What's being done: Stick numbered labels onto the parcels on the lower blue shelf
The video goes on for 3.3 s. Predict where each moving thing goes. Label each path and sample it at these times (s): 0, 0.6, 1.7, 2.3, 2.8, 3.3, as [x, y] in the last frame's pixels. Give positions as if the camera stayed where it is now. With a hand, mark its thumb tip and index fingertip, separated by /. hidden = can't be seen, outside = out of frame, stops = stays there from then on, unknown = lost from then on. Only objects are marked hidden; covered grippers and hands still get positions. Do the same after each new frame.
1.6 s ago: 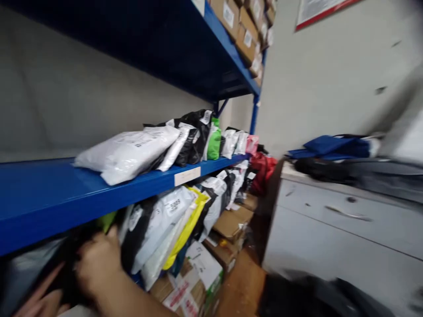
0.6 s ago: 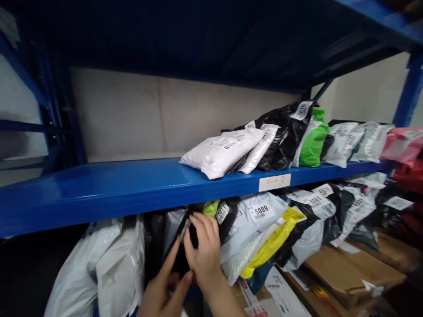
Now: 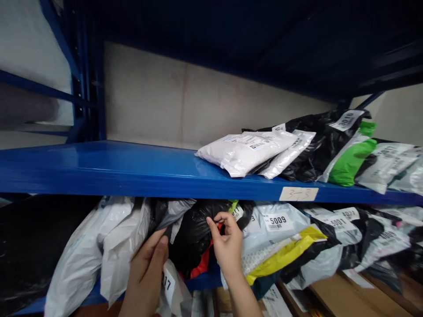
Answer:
strip of numbered labels: [172, 292] [165, 293] [187, 306] [210, 281] hidden hidden
white label 5017: [167, 282] [161, 274] [197, 260] [199, 220] [205, 209] hidden
white label 5018: hidden hidden [194, 284] [204, 239] hidden hidden
white label 5019: hidden hidden [189, 302] [211, 263] hidden hidden
black plastic parcel: [195, 236] [195, 235] [201, 225] [201, 225] [195, 237] [213, 210]
grey plastic parcel: [175, 212] [175, 212] [175, 212] [175, 212] [175, 212] [185, 212]
left hand: [169, 232]/[172, 232] [159, 229]/[163, 246] [190, 256]/[190, 250] [203, 240]/[196, 264] unknown
right hand: [210, 216]/[213, 220] [212, 216]/[220, 219] [205, 254]/[203, 257] [210, 213]/[202, 211] [206, 211]/[206, 208] [205, 227]/[195, 226]

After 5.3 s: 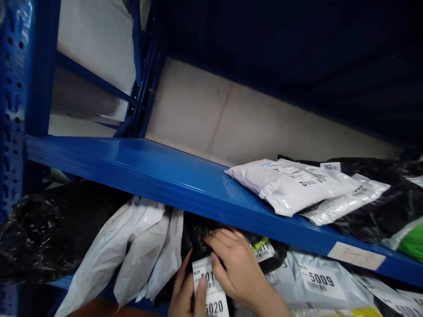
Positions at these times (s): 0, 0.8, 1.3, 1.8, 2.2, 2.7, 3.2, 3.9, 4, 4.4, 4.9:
strip of numbered labels: hidden [205, 286] [195, 293] [185, 301] [187, 308] [167, 294] [161, 299] [162, 294] stops
white label 5019: hidden [200, 245] [196, 230] [197, 232] [199, 234] [205, 233] stops
glossy black parcel: [198, 240] [191, 227] [191, 227] [193, 247] [192, 257] [186, 265] [188, 264] [185, 262] stops
slim white parcel: [169, 251] [169, 251] [169, 251] [169, 251] [173, 238] [171, 234] stops
right hand: [210, 250]/[202, 244] [201, 236]/[196, 237] [206, 221]/[199, 224] [207, 231]/[197, 227] [204, 252]/[189, 243] [197, 251]/[198, 260] [200, 254]/[202, 264] [187, 256]/[185, 237] stops

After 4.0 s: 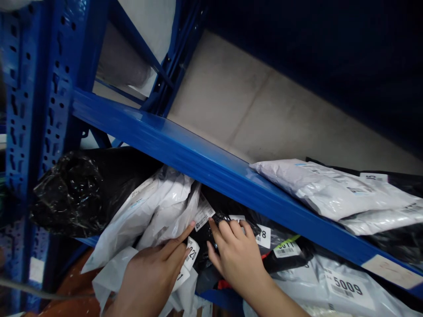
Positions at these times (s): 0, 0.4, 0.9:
left hand: [182, 251]/[182, 255] [181, 253]/[181, 255] [182, 254]/[182, 264]

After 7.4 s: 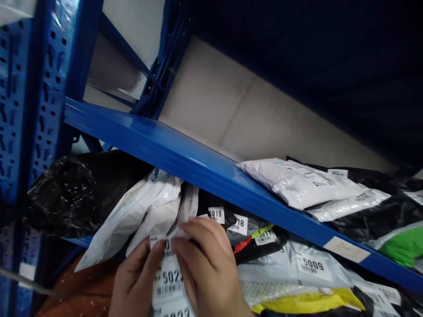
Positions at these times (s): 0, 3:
strip of numbered labels: [170, 284] [157, 259]
left hand: [166, 244]/[163, 256] [158, 248]/[162, 225]
right hand: [182, 246]/[170, 243] [174, 241]/[163, 246]

